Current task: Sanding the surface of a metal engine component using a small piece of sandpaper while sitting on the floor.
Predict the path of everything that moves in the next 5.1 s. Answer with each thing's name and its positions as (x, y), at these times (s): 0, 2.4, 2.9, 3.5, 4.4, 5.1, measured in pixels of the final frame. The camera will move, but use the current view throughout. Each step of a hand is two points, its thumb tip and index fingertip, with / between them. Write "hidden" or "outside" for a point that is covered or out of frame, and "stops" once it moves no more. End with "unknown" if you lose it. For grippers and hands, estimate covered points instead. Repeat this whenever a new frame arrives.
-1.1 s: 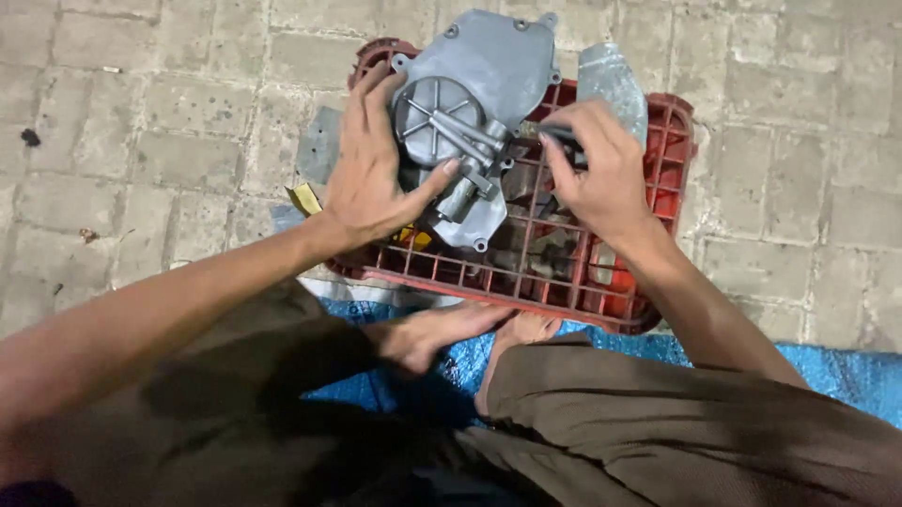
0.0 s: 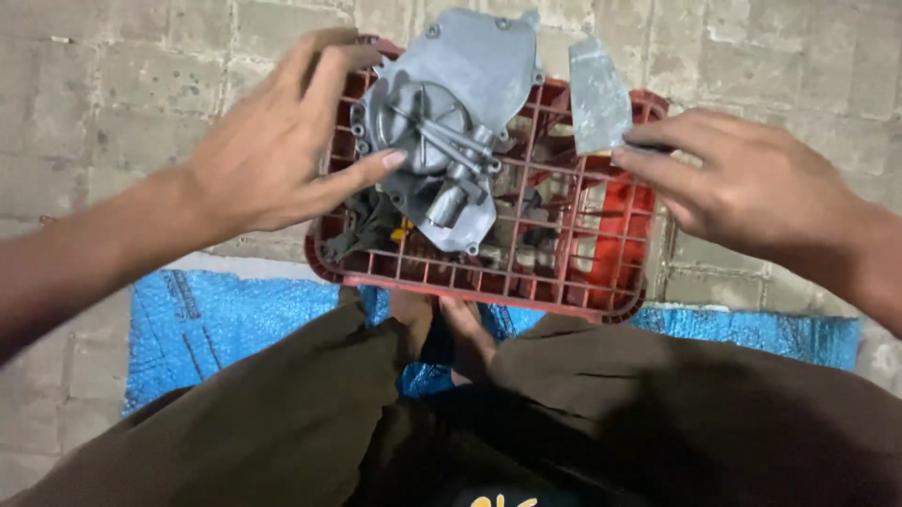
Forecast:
small folded grey sandpaper piece: (637, 146) hidden hidden hidden (525, 151) (512, 161)
silver metal engine cover: (451, 120) (473, 115) (475, 111) (461, 126) (461, 106) (460, 126)
large worn grey sandpaper sheet: (599, 96) (599, 96) (599, 96) (599, 96) (607, 76) hidden
left hand: (393, 148)/(366, 47) (416, 84)/(416, 52) (412, 81)/(409, 54) (400, 83)/(394, 60) (400, 84)/(388, 38) (402, 105)/(396, 65)

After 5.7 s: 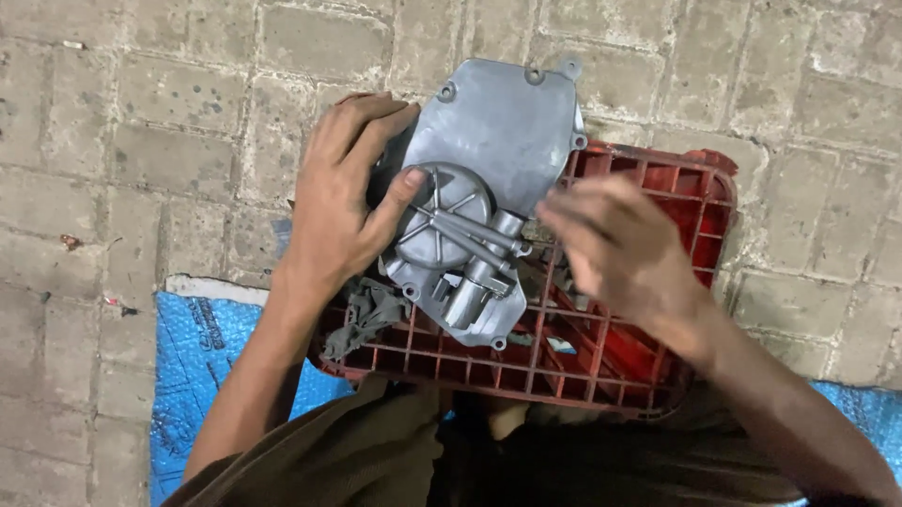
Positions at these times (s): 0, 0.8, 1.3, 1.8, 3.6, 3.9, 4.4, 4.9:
small folded grey sandpaper piece: (558, 208) (565, 161) (560, 203) (555, 210) (543, 219) (561, 181) (591, 154) (599, 158)
right hand: (565, 206)/(542, 211) (555, 186)/(550, 167) (560, 217)/(544, 193) (562, 197)/(536, 192) (604, 165)/(592, 149) (578, 182)/(557, 168) (603, 160)/(598, 156) (588, 169)/(602, 123)

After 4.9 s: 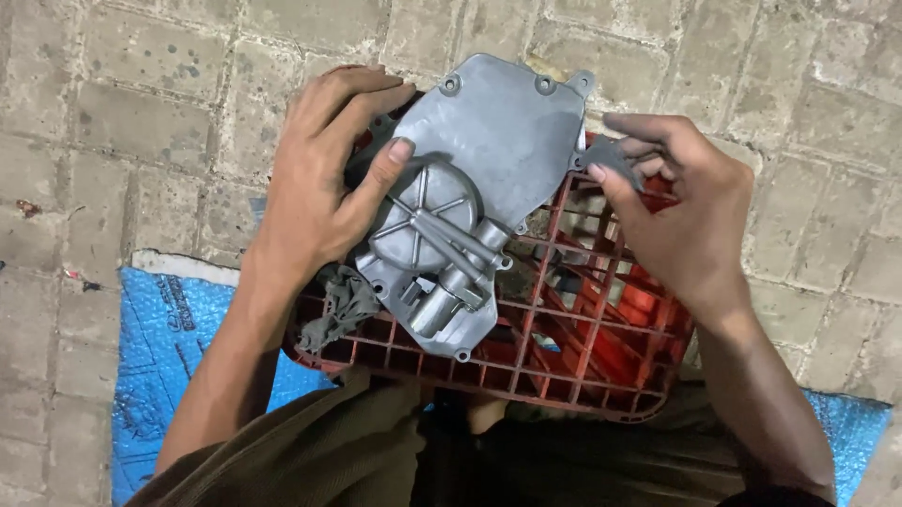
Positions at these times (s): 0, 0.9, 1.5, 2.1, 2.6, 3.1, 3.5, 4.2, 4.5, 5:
small folded grey sandpaper piece: (609, 158) (606, 153) (607, 157) (613, 143) (652, 142) (623, 151) (590, 201) (571, 217) (559, 219) (554, 231)
silver metal engine cover: (472, 194) (470, 195) (472, 194) (468, 196) (465, 197) (466, 200) (478, 172) stops
left hand: (413, 144)/(410, 96) (409, 144)/(409, 99) (411, 145)/(409, 99) (408, 145)/(406, 100) (407, 145)/(405, 99) (406, 146)/(404, 99) (513, 249)/(513, 181) (514, 244)/(506, 218) (518, 247)/(510, 207) (513, 254)/(506, 217)
right hand: (596, 169)/(616, 121) (586, 147)/(604, 143) (582, 146)/(609, 151) (603, 143)/(620, 128) (633, 126)/(683, 109) (610, 145)/(643, 113) (583, 209)/(609, 160) (554, 256)/(578, 196) (548, 246)/(568, 201) (542, 255)/(562, 214)

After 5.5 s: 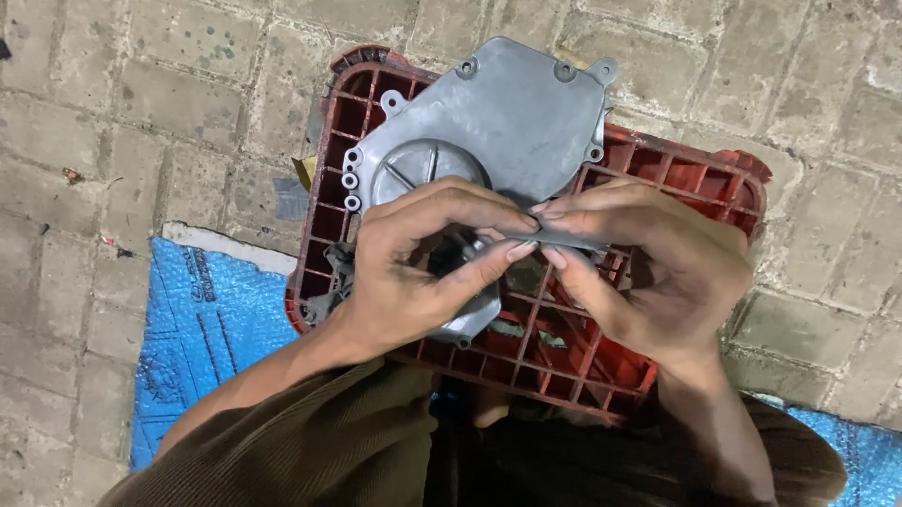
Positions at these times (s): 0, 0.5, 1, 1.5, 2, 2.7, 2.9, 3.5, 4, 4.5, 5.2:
small folded grey sandpaper piece: (560, 238) (558, 245) (557, 262) (553, 249) (555, 259) (546, 253) (536, 246) (551, 239) (543, 255) (538, 263) (542, 281)
left hand: (519, 260)/(514, 227) (522, 268)/(517, 236) (520, 274)/(516, 252) (519, 267)/(524, 231) (518, 268)/(522, 242) (508, 252)/(508, 229) (502, 249)/(507, 227) (500, 249)/(502, 220) (513, 259)/(512, 237) (503, 260)/(500, 257) (500, 275)/(503, 271)
right hand: (548, 256)/(569, 224) (560, 262)/(577, 232) (568, 260)/(579, 240) (560, 257)/(564, 226) (551, 271)/(556, 237) (554, 238)/(551, 238) (553, 255)/(547, 250) (533, 254)/(552, 228) (531, 268)/(549, 241) (526, 270)/(538, 248) (521, 280)/(535, 267)

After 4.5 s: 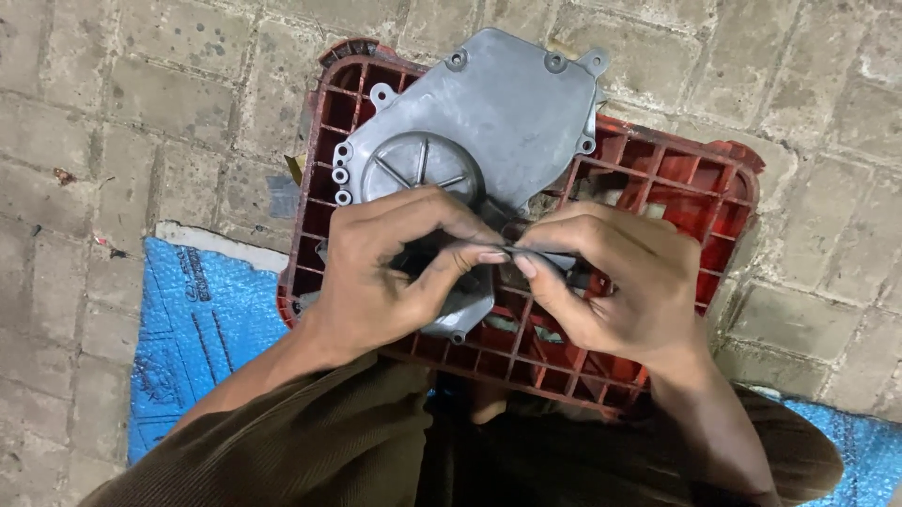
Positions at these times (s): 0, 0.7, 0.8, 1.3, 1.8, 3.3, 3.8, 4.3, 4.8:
small folded grey sandpaper piece: (528, 255) (533, 273) (531, 274) (628, 145) (628, 165) (616, 151) (608, 146) (606, 153) (607, 156)
left hand: (493, 253)/(490, 249) (491, 268)/(493, 264) (490, 267)/(490, 260) (403, 186)/(359, 106) (414, 183)/(374, 112) stops
right hand: (518, 263)/(529, 240) (513, 273)/(526, 259) (522, 273)/(528, 267) (615, 138)/(615, 124) (608, 147)/(613, 139) (607, 137)/(595, 138) (599, 144)/(588, 139) stops

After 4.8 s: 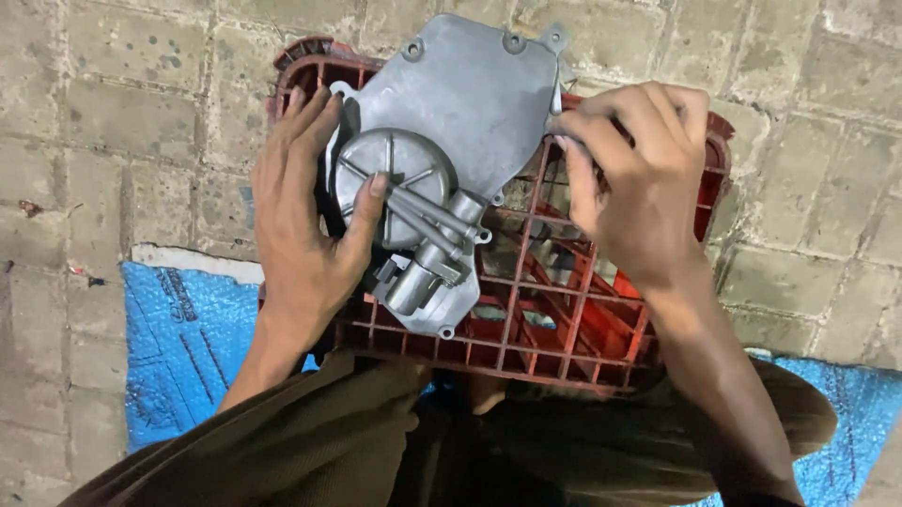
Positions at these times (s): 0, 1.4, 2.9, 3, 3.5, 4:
small folded grey sandpaper piece: (575, 141) (567, 135) (529, 198) (539, 197) (544, 188) (522, 201)
right hand: (559, 129)/(553, 124) (563, 130)/(550, 122) (520, 195)/(501, 197) (527, 188)/(510, 195) (536, 189)/(524, 184) (518, 203)/(509, 206)

